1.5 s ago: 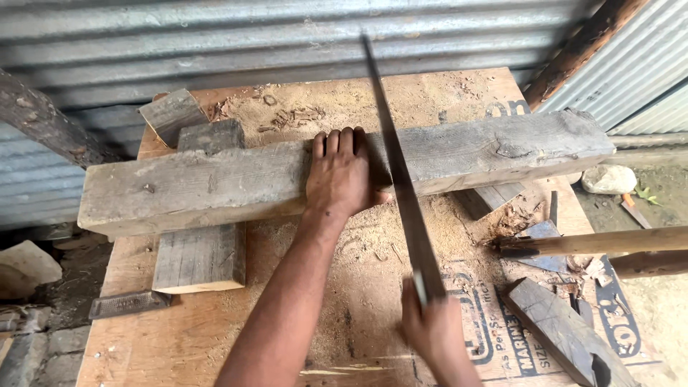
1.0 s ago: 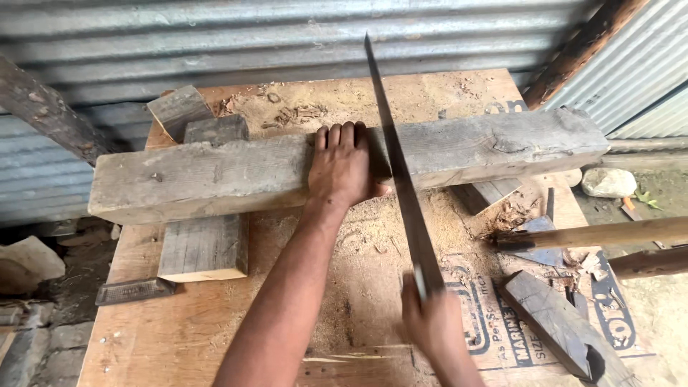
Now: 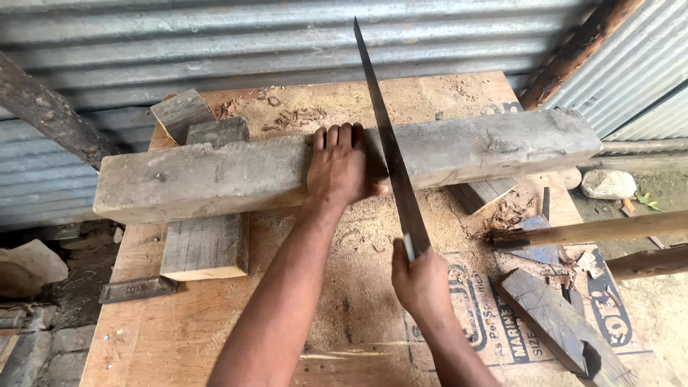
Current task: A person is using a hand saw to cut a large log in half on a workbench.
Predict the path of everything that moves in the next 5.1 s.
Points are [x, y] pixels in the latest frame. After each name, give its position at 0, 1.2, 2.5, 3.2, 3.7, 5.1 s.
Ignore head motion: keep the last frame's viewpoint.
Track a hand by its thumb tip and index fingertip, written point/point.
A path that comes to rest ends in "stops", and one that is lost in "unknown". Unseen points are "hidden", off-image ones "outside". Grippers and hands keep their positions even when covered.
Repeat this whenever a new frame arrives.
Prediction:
hand saw: [396, 167] [399, 193] [412, 221] [394, 154] [405, 191] [393, 164]
left hand: [384, 197]/[360, 153] [371, 192]/[363, 137] [377, 194]/[361, 134] [375, 196]/[358, 154] [376, 184]/[357, 134] [360, 166]/[355, 130]
right hand: [399, 247]/[398, 270] [401, 271]/[402, 287] [413, 303]/[414, 330] [396, 231]/[395, 249] [403, 272]/[400, 298] [391, 237]/[386, 254]

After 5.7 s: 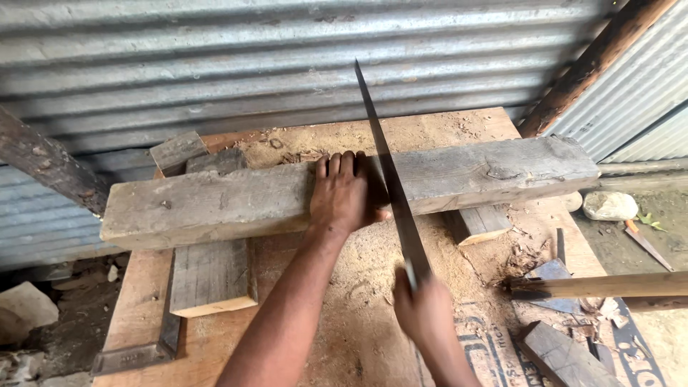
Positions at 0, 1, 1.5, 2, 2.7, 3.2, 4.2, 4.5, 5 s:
hand saw: [399, 201] [402, 218] [405, 224] [402, 220] [404, 223] [405, 230] [406, 234] [392, 179] [395, 186]
left hand: [358, 208]/[362, 172] [368, 214]/[362, 177] [363, 209]/[365, 165] [378, 213]/[358, 160] [380, 214]/[359, 163] [357, 203]/[363, 176] [385, 224]/[366, 158] [383, 218]/[360, 160] [382, 223]/[363, 167]
right hand: [399, 274]/[401, 294] [403, 298]/[400, 321] [405, 312]/[399, 334] [402, 307]/[417, 272] [396, 302]/[391, 311] [410, 315]/[417, 298] [407, 315]/[409, 338] [384, 254]/[392, 263] [397, 262]/[397, 276]

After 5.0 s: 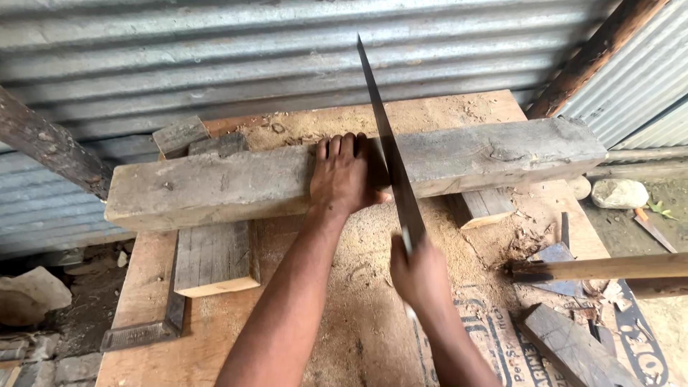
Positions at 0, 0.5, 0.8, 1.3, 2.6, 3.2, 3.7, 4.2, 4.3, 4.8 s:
hand saw: [396, 169] [399, 175] [405, 211] [405, 210] [406, 213] [410, 207] [400, 174] [405, 193] [400, 170] [399, 172]
left hand: [384, 207]/[364, 151] [387, 206]/[364, 149] [382, 206]/[365, 149] [379, 197]/[368, 138] [355, 181]/[367, 152] [392, 205]/[367, 132] [389, 207]/[361, 142] [381, 201]/[361, 146] [382, 201]/[361, 146] [363, 193]/[365, 163]
right hand: [398, 244]/[399, 258] [402, 253]/[405, 267] [403, 293]/[407, 327] [408, 290]/[409, 297] [406, 294]/[409, 292] [407, 301]/[405, 284] [395, 249]/[399, 249] [398, 279]/[401, 286] [394, 251]/[397, 256] [405, 249]/[401, 268]

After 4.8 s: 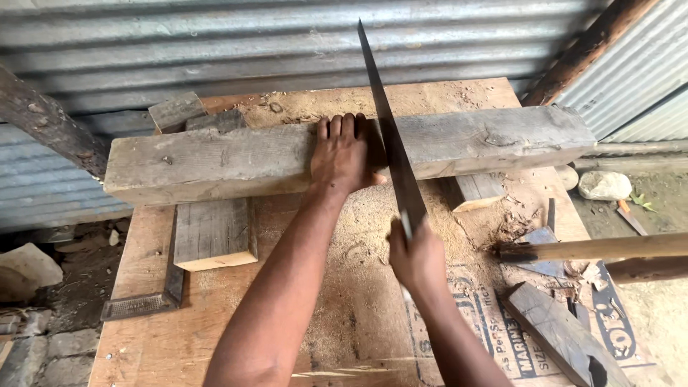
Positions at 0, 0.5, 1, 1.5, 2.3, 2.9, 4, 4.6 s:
hand saw: [396, 153] [399, 169] [403, 189] [401, 195] [395, 158] [398, 183] [403, 191] [402, 203]
left hand: [359, 173]/[362, 143] [369, 176]/[360, 153] [368, 145]/[342, 120] [338, 129]/[318, 127] [337, 130]/[321, 125] [338, 127]/[321, 123] [339, 127]/[322, 115] [378, 180]/[339, 112]
right hand: [398, 227]/[394, 245] [399, 245]/[396, 261] [407, 275]/[399, 296] [404, 275]/[399, 289] [398, 233]/[392, 245] [400, 266]/[396, 291] [403, 268]/[398, 294] [403, 284]/[407, 288]

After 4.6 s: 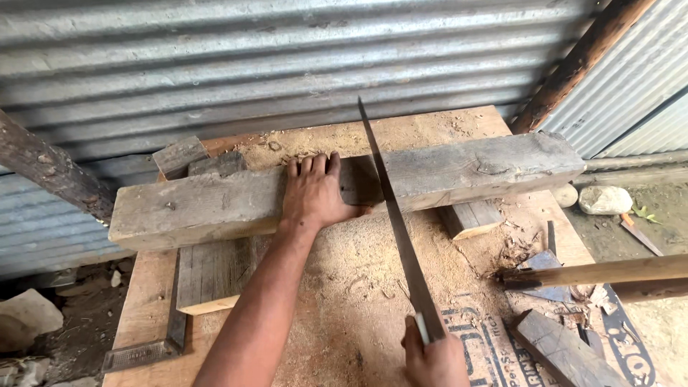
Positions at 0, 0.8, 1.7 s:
hand saw: [401, 234] [390, 185] [400, 225]
right hand: [407, 318]/[412, 322] [392, 255]/[396, 266] [404, 304]/[402, 323]

